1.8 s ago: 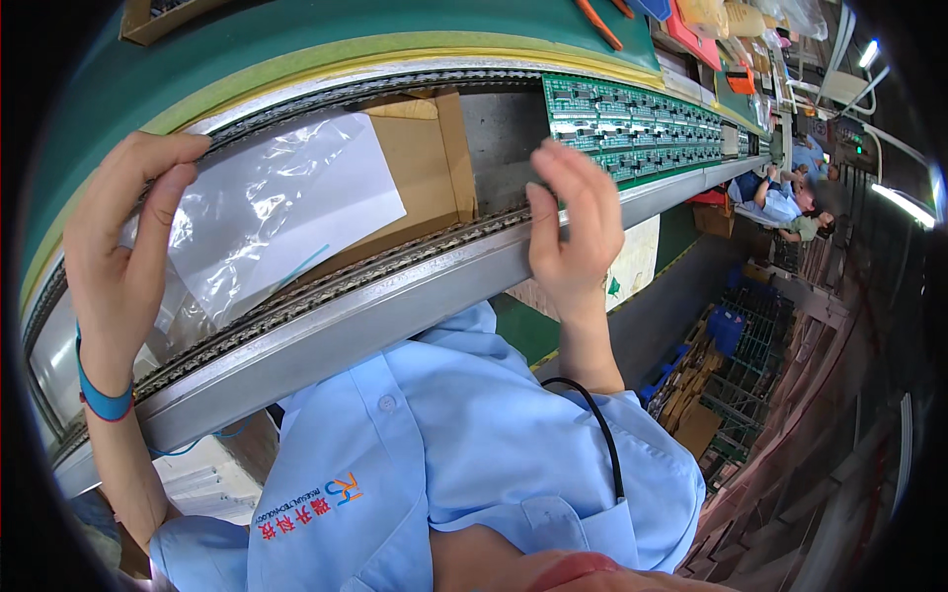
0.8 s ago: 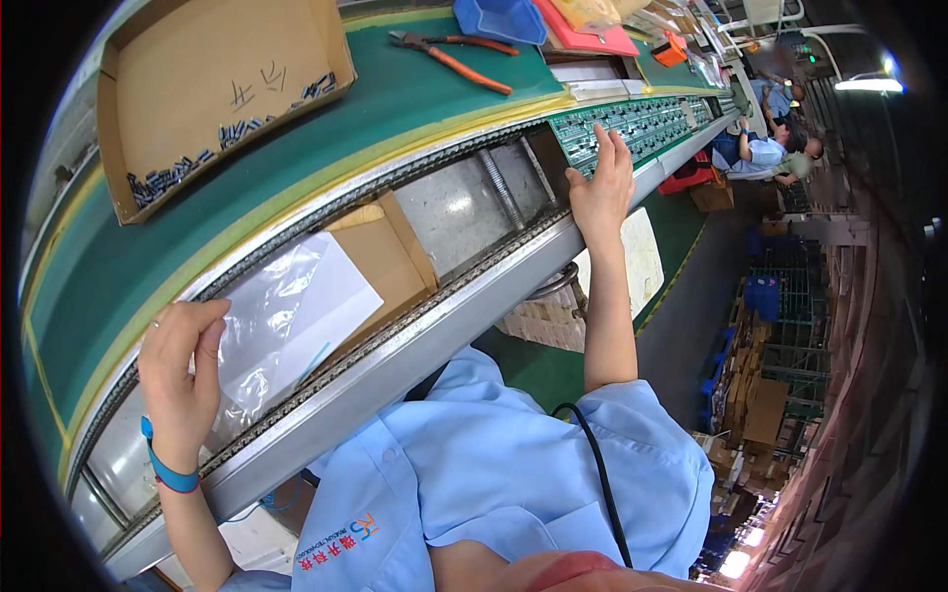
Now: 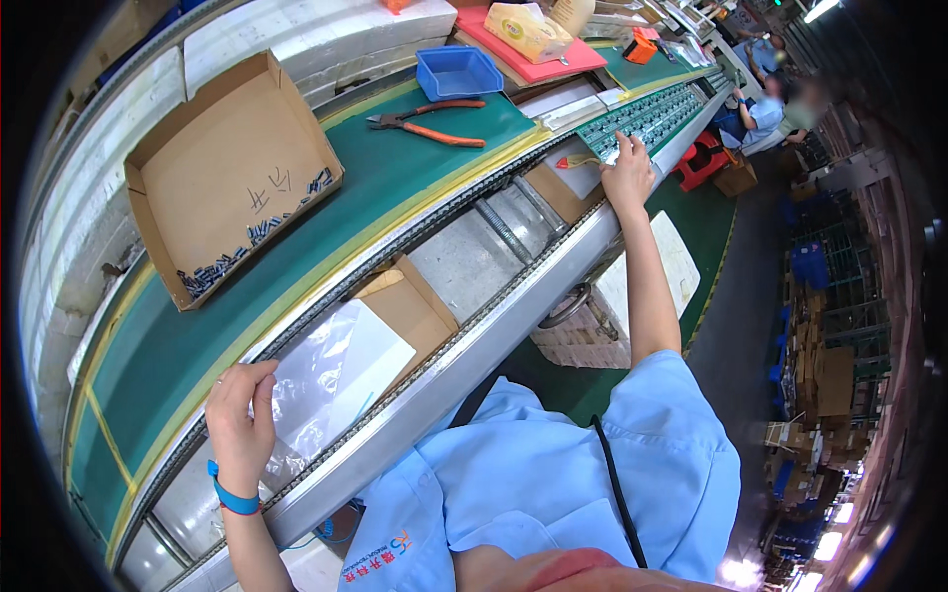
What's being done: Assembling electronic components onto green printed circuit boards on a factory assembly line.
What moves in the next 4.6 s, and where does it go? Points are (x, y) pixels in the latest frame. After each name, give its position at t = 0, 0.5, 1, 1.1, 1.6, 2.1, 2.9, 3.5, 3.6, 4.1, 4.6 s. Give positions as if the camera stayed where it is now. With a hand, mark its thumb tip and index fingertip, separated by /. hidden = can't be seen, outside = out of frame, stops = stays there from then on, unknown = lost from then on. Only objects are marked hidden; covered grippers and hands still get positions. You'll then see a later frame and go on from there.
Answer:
green circuit board panel: (610, 138) (631, 124) (637, 122) (638, 119) (661, 122) stops
left hand: (267, 380)/(269, 372) (268, 377)/(269, 370) (267, 379)/(269, 372) (267, 378)/(269, 371) (302, 392)/(283, 342) (390, 424)/(373, 389) (295, 385)/(276, 303) (294, 376)/(275, 313) (295, 375)/(276, 314) (290, 368)/(274, 322) (287, 360)/(281, 327)
right hand: (606, 166)/(620, 134) (627, 149)/(650, 134) (633, 143)/(654, 141) (634, 138)/(652, 134) (553, 131)/(564, 105) (357, 433)/(294, 433) (338, 420)/(269, 397) (333, 407)/(285, 416) (330, 405)/(285, 416) (339, 398)/(290, 411) (346, 395)/(288, 407)

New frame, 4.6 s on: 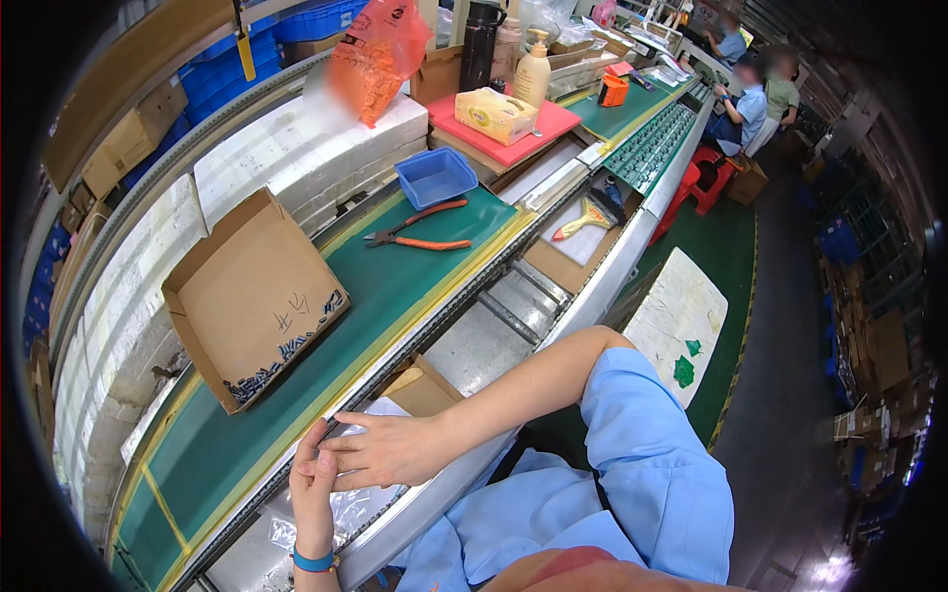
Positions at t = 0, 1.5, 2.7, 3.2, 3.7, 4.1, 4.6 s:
left hand: (325, 451)/(320, 424) (357, 417)/(359, 397) (360, 413)/(363, 397) (360, 412)/(365, 397) (357, 411)/(363, 395) (364, 416)/(367, 401) (354, 445)/(357, 423)
right hand: (381, 477)/(330, 488) (407, 449)/(341, 442) (408, 448)/(341, 445) (405, 450)/(342, 442) (404, 445)/(338, 440) (408, 449)/(345, 443) (405, 470)/(351, 471)

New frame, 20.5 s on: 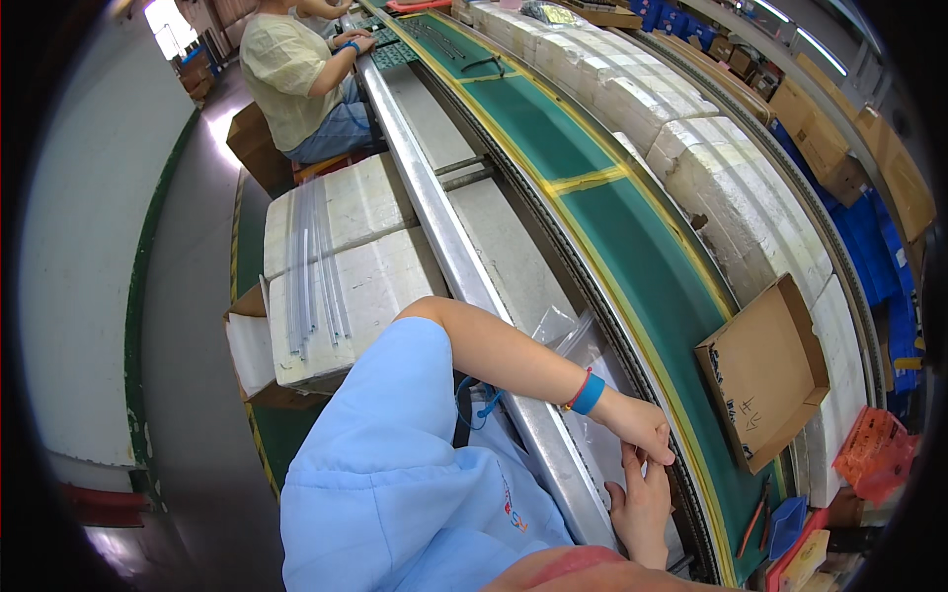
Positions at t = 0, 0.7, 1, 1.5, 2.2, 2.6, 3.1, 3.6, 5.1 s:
green circuit board panel: (391, 55) (391, 55) (391, 55) (459, 144) (569, 310) (617, 416) (633, 449) stops
left hand: (667, 465)/(650, 462) (661, 460)/(668, 436) (612, 237)/(620, 208) (431, 133)/(422, 117) (488, 290)/(519, 269) (529, 417)/(584, 410) (590, 433)/(641, 434) (729, 394)/(726, 369) (690, 415)/(690, 436)
right hand: (613, 489)/(629, 444) (618, 489)/(634, 447) (678, 476)/(699, 443) (700, 469)/(718, 437) (743, 444)/(765, 416) (728, 395)/(737, 378) (729, 387)/(730, 390) (744, 396)/(741, 397) (678, 498)/(682, 490)

